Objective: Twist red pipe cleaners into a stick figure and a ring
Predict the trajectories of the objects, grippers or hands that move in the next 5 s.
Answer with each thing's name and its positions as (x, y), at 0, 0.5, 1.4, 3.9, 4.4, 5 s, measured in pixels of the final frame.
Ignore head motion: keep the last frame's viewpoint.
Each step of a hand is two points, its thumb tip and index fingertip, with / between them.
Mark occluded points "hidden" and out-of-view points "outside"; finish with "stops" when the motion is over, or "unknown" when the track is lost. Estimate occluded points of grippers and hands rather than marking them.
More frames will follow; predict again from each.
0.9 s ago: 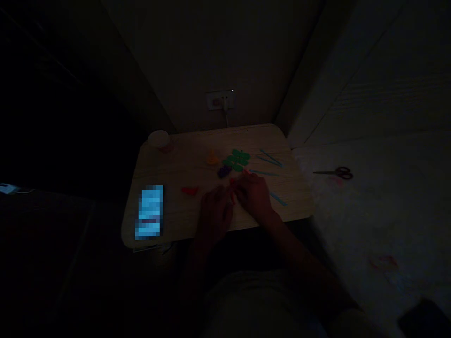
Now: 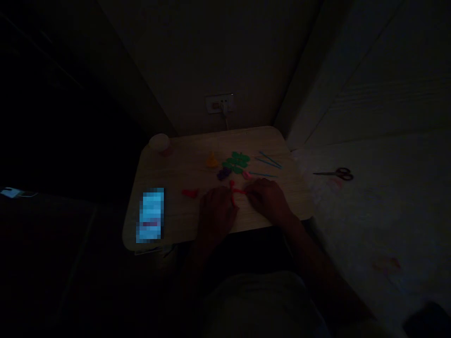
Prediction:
small red lump: (190, 193) (200, 202) (218, 218) (190, 190) stops
left hand: (235, 206)/(234, 190) (195, 192)/(196, 187) (226, 215)/(226, 223) unknown
right hand: (248, 193)/(244, 193) (253, 189)/(248, 189) (229, 217)/(230, 221) unknown

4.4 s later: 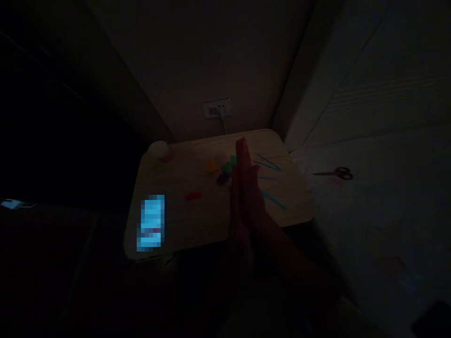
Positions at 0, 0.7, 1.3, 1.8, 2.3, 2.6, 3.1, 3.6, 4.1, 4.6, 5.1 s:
right hand: (245, 176)/(240, 144) (226, 192)/(235, 158) (249, 180)/(239, 174) (228, 212)/(233, 215) (251, 204)/(248, 204) (251, 199)/(248, 200) (240, 195)/(234, 191) (239, 193)/(231, 191) (239, 193)/(231, 192) (246, 194)/(238, 192) (257, 194)/(251, 194)

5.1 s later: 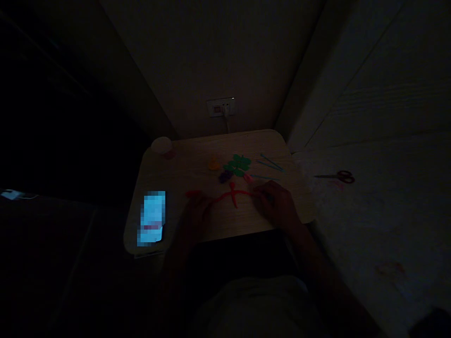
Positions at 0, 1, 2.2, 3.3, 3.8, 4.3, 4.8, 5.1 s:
small red lump: (192, 193) (195, 191) (237, 207) hidden (236, 199) (282, 195) hidden hidden
light blue plastic knife tool: (277, 201) (277, 201) (277, 201) (277, 201) (277, 201) (269, 192) (261, 192) (261, 192)
left hand: (210, 207)/(216, 202) (191, 195)/(196, 191) (199, 210)/(209, 207) (205, 207)/(206, 204) (209, 204)/(208, 208) (208, 207)/(207, 207) (235, 208)/(238, 196) (254, 214)/(255, 196)
right hand: (258, 193)/(252, 194) (241, 205)/(236, 206) (236, 214)/(231, 212) (226, 202)/(218, 197) (236, 202)/(227, 196) (276, 198)/(277, 198) (261, 196)/(259, 198) (259, 196)/(257, 198)

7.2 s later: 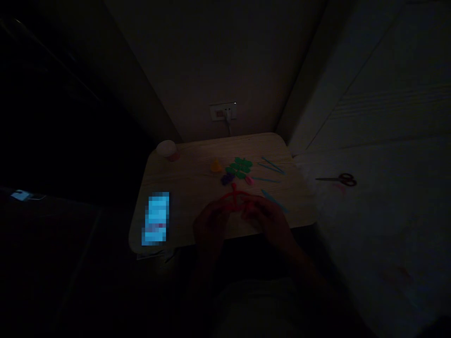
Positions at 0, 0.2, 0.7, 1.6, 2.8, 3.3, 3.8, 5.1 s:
small red lump: (227, 207) (228, 207) (231, 212) hidden (198, 196) stops
thin red strip: (247, 207) (244, 207) (244, 209) (258, 202) hidden hidden hidden (233, 202)
left hand: (228, 209)/(226, 206) (232, 209)/(224, 211) (235, 211)/(233, 209) (204, 198)/(209, 195) (270, 223)/(267, 205) unknown
right hand: (249, 204)/(243, 201) (242, 209)/(243, 207) (243, 209)/(244, 207) (259, 205)/(251, 193) (271, 208)/(255, 162) (216, 207)/(233, 160) (201, 205)/(216, 159) (234, 209)/(233, 212)

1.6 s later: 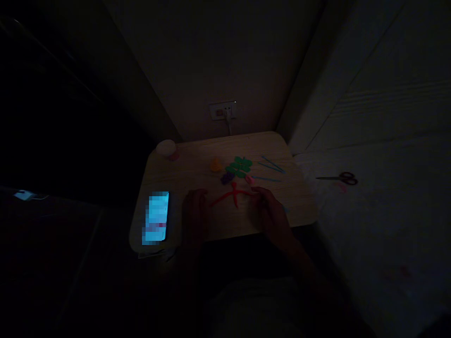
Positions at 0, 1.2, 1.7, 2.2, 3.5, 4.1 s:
thin red strip: (258, 201) hidden hidden hidden (233, 201) (235, 197)
left hand: (204, 198)/(209, 194) (270, 222)/(266, 204) unknown
right hand: (259, 204)/(251, 192) (271, 208)/(254, 161) (215, 207)/(233, 159) (200, 205)/(215, 158) (234, 209)/(232, 211) (241, 202)/(240, 203)

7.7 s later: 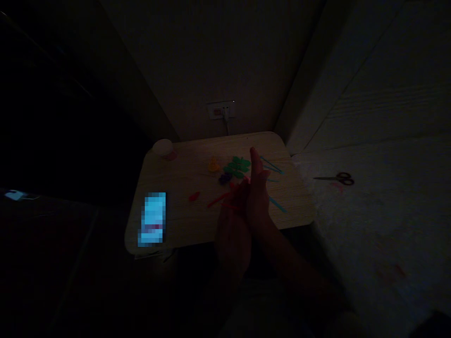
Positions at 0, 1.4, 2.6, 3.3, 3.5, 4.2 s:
thin red strip: (241, 195) (237, 204) (230, 214) hidden hidden (251, 208)
left hand: (236, 202)/(247, 187) (235, 201)/(230, 200) (227, 197)/(225, 195) (220, 204)/(234, 187) (222, 207)/(246, 191) (246, 202)/(245, 200)
right hand: (257, 169)/(249, 146) (238, 203)/(235, 205) (244, 186)/(239, 187) (212, 214)/(220, 170) (212, 209)/(234, 164) (263, 184)/(247, 169)

